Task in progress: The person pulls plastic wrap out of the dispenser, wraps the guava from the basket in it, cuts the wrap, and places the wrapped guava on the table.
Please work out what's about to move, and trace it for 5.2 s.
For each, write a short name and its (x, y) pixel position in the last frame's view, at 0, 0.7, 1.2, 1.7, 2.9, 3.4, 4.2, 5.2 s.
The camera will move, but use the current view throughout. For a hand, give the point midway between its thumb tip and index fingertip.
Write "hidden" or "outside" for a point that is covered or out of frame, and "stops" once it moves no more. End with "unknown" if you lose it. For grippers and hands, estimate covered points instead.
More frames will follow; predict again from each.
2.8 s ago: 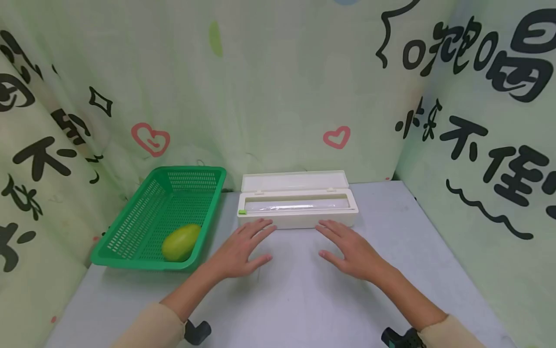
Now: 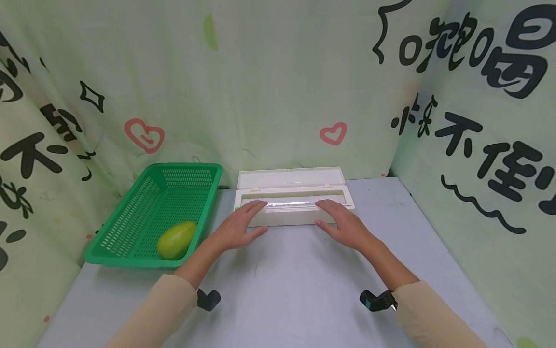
right hand: (322, 212) (326, 208) (333, 206) (334, 205) (339, 196) (340, 197) (341, 197) (345, 195)

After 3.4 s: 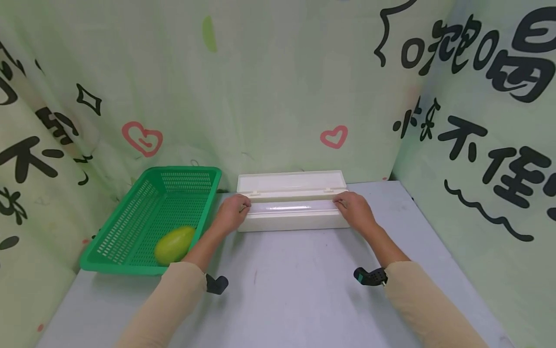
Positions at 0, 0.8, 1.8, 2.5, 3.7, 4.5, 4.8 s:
right hand: (341, 202) (342, 201) (346, 200) (347, 199) (351, 200) (354, 203) (355, 204)

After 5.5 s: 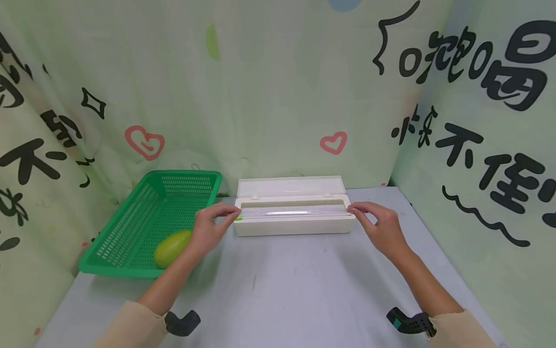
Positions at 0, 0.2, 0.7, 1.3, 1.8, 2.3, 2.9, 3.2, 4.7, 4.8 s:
clear plastic wrap: (294, 211) (294, 211) (295, 213) (295, 213) (296, 215) (296, 216) (295, 217) (296, 218) (297, 224) (297, 225)
left hand: (248, 212) (247, 213) (247, 215) (245, 217) (243, 219) (241, 220) (238, 222) (237, 224) (230, 240) (230, 241)
right hand: (357, 210) (358, 211) (360, 212) (364, 214) (367, 216) (369, 217) (371, 218) (372, 221) (383, 232) (382, 232)

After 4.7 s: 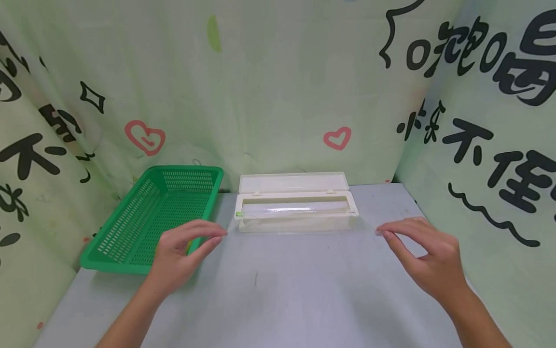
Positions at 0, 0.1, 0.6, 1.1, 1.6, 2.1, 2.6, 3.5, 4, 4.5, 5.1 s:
clear plastic wrap: (300, 223) (300, 224) (300, 229) (299, 232) (299, 237) (300, 239) (300, 239) (299, 237) (299, 241) (298, 242) (298, 246)
left hand: (231, 238) (231, 240) (229, 246) (226, 254) (223, 262) (224, 264) (227, 261) (236, 255) (243, 256) (245, 253) (243, 251)
right hand: (388, 232) (388, 232) (389, 236) (393, 245) (397, 255) (399, 258) (395, 257) (382, 253) (374, 250) (371, 251) (371, 258)

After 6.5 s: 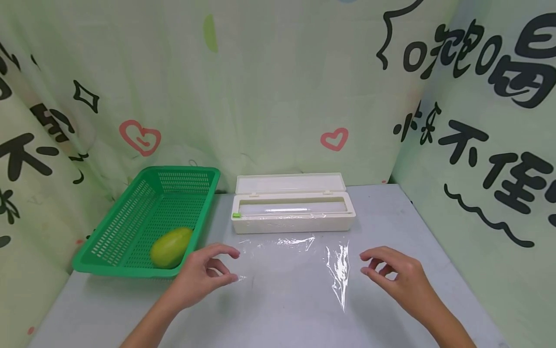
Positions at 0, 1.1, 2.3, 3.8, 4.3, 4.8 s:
clear plastic wrap: (294, 259) (290, 268) stops
left hand: (247, 266) (242, 266) (242, 261) (249, 270) (249, 278) (249, 270)
right hand: (367, 264) (362, 261) (339, 289) (349, 290) (345, 293) (341, 288)

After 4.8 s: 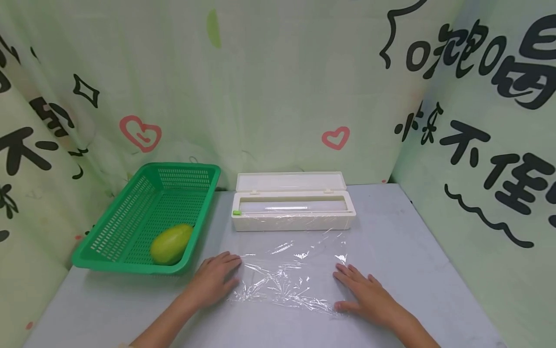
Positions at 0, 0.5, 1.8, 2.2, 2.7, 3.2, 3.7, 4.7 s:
right hand: (340, 286) (343, 290) (346, 276) (314, 285) (304, 309) (314, 320) stops

